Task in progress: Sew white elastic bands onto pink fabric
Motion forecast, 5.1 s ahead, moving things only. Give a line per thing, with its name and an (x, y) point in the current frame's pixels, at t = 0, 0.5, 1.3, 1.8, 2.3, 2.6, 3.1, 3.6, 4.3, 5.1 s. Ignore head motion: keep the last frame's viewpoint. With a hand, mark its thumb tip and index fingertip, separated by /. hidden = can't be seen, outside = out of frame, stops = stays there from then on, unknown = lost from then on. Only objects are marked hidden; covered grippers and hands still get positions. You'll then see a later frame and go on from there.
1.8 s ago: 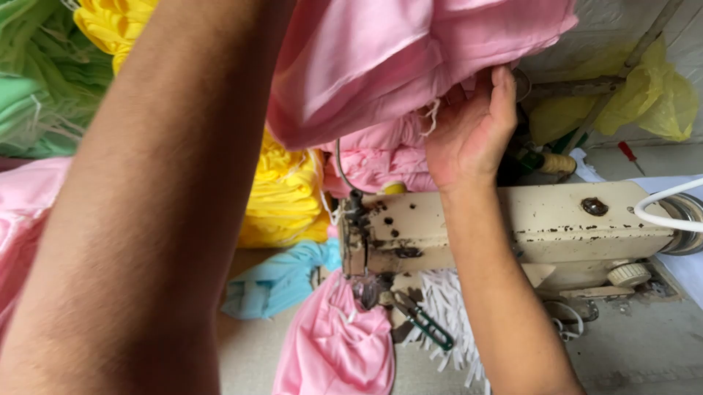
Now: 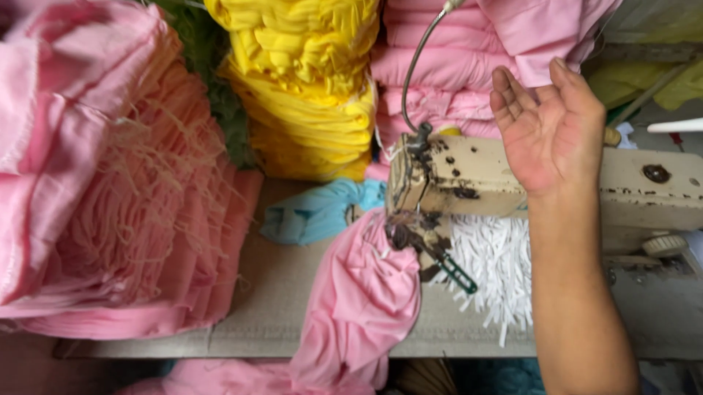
pink fabric garment: (357, 302) (357, 302) (310, 331) (336, 335) (324, 341) (316, 329) (321, 312) (315, 319) (326, 356) (310, 336)
right hand: (556, 66)/(549, 73) (439, 337)/(429, 320) outside/(389, 393) (429, 378)/(442, 317) outside outside (412, 302)/(404, 302) outside/(397, 391) outside/(416, 390) (418, 370)/(411, 363)

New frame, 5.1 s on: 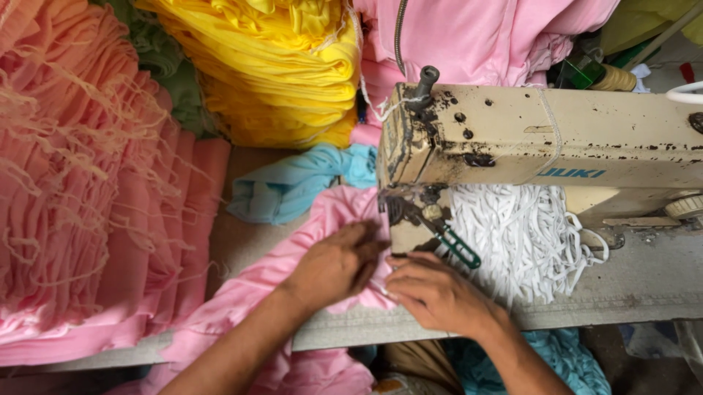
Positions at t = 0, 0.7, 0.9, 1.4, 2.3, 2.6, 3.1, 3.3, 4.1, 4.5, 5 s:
pink fabric garment: (286, 274) (289, 250) (289, 264) (294, 272) (293, 274) (289, 260) (304, 270) (292, 277) (286, 261) (286, 250) (294, 269)
left hand: (377, 257)/(389, 242) (355, 291)/(359, 276) (369, 238)/(375, 214) (351, 324)/(336, 245) (372, 282)/(395, 259) (370, 236)/(367, 229) (373, 364)/(362, 366) (398, 278)/(353, 310) (369, 238)/(383, 215) (359, 308)/(346, 311) (368, 296)/(393, 272)
right hand: (391, 298)/(385, 292) (375, 288)/(370, 271) (369, 332)/(371, 325) (399, 325)/(401, 280) (392, 318)/(383, 315) (386, 264)/(379, 261) (393, 320)/(386, 299) (387, 352)/(385, 348) (389, 296)/(386, 300) (387, 287)/(376, 284) (395, 350)/(387, 351)

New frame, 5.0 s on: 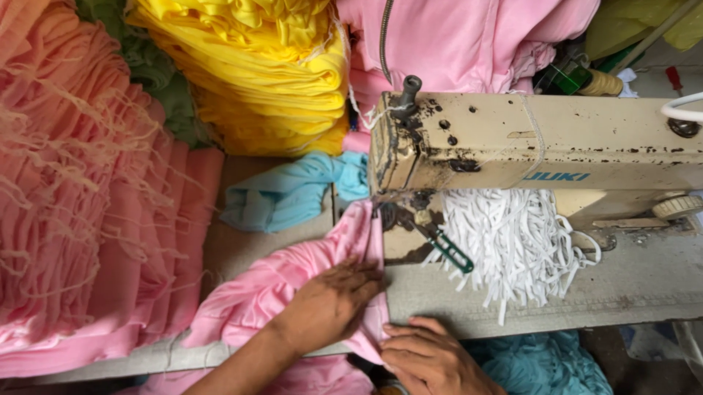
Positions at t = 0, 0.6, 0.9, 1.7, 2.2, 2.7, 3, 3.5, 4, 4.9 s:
pink fabric garment: (291, 280) (276, 231) (277, 230) (262, 235) stops
pink fabric garment: hidden hidden hidden (280, 368) (253, 379) (249, 381) (254, 373) outside (388, 364) (386, 307)
left hand: (364, 306)/(388, 281) (363, 237)/(377, 226) (359, 246)/(376, 238) (276, 357)/(283, 337) (311, 346)/(316, 332) (309, 358)/(309, 360) (306, 355)/(310, 359) outside (392, 280)/(405, 271) (364, 208)/(365, 200)
right hand: (391, 359)/(384, 360) (381, 277)/(372, 274) (378, 279)/(368, 272) (351, 352)/(349, 316) (326, 364)/(324, 308) (311, 365)/(325, 349) (322, 352)/(336, 351) outside/(338, 342) (441, 276)/(436, 279) (494, 216)/(500, 207)

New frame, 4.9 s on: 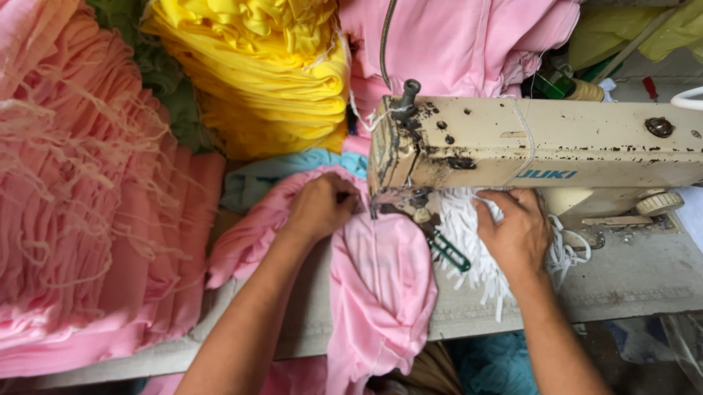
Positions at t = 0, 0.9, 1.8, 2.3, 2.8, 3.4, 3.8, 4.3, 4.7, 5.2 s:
pink fabric garment: (379, 291) (367, 302) (367, 302) (367, 302) (367, 302) (376, 293) (375, 291) (381, 295) (386, 308) (357, 307)
white elastic band: hidden (332, 302) (360, 347) (367, 314) (381, 276) (379, 274) (378, 256) (385, 255) (382, 255) (377, 255)
left hand: (357, 199)/(358, 192) (220, 326)/(216, 314) (358, 320)/(367, 293) (370, 283)/(379, 264) (371, 240)/(366, 236) (363, 250)/(374, 241) (360, 240)/(369, 232) (378, 247)/(388, 221) (407, 257)/(387, 217) (379, 258)/(384, 240)
right hand: (479, 206)/(484, 198) (445, 292)/(443, 281) (365, 325)/(367, 318) (381, 284)/(374, 276) (383, 241)/(381, 235) (402, 246)/(382, 248) (401, 240)/(379, 238) (477, 231)/(482, 225) (578, 249)/(578, 236) (437, 267)/(439, 249)

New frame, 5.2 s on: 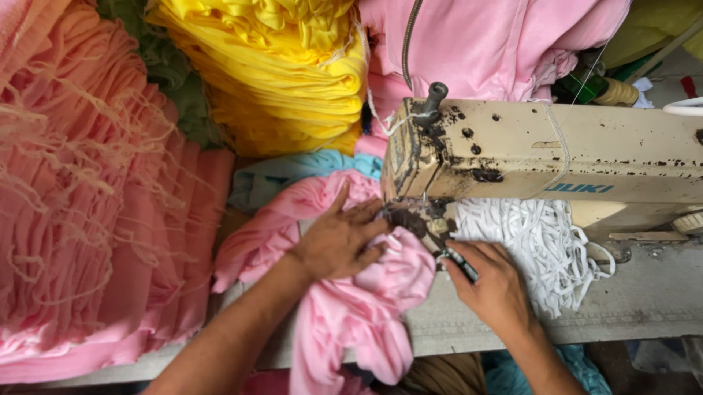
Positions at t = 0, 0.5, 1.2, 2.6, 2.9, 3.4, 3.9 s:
pink fabric garment: (360, 302) (348, 294) (347, 278) (341, 276) (334, 273) (334, 273) (335, 287)
white elastic band: (383, 246) (379, 245) (363, 233) (363, 233) hidden hidden hidden
green-handled thread snips: (455, 259) (414, 229) (429, 243) (388, 295) (354, 311) (349, 312) (457, 215)
left hand: (385, 250)/(390, 232) (379, 243)/(399, 236) (324, 287)/(318, 284) (320, 311)/(316, 305) (319, 315)/(316, 315) (320, 322)/(314, 319) (346, 300)/(348, 267)
right hand: (445, 261)/(448, 242) (414, 242)/(423, 224) (425, 250)/(431, 234) (387, 307)/(390, 281) (360, 323)/(358, 300) (348, 323)/(348, 298) (447, 247)/(467, 205)

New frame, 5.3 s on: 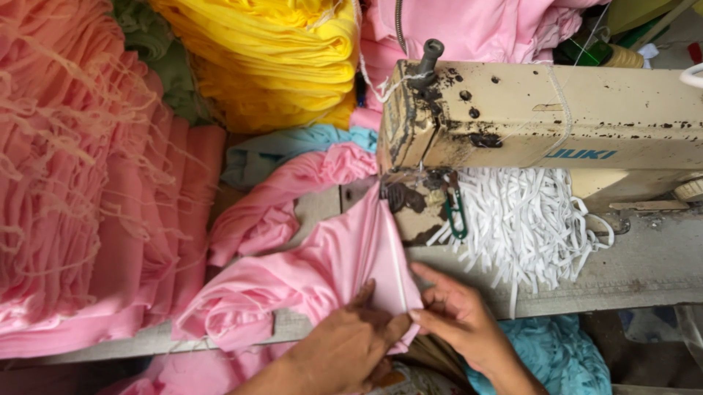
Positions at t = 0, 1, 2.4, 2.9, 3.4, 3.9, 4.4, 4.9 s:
pink fabric garment: (313, 274) (304, 257) (290, 248) (290, 248) (278, 256) (297, 276) (284, 275) (283, 247)
white elastic band: (395, 274) (386, 275) (352, 213) (352, 213) (364, 238) (376, 263) (352, 229) hidden
green-handled thread snips: (455, 208) (455, 208) (446, 238) (403, 259) (461, 236) stops
left hand: (389, 367)/(410, 315) (378, 247)/(395, 226) (363, 283)/(364, 278) (376, 297)/(374, 292) (367, 244)/(372, 241) (377, 357)/(400, 318) (388, 273)/(364, 285) (366, 245)/(383, 231)
right hand: (413, 318)/(412, 267) (399, 293)/(393, 289) (432, 253)/(440, 221) (401, 263)/(397, 246) (371, 274)/(390, 249) (403, 301)/(400, 282) (391, 322)/(383, 318) (387, 280)/(377, 276)

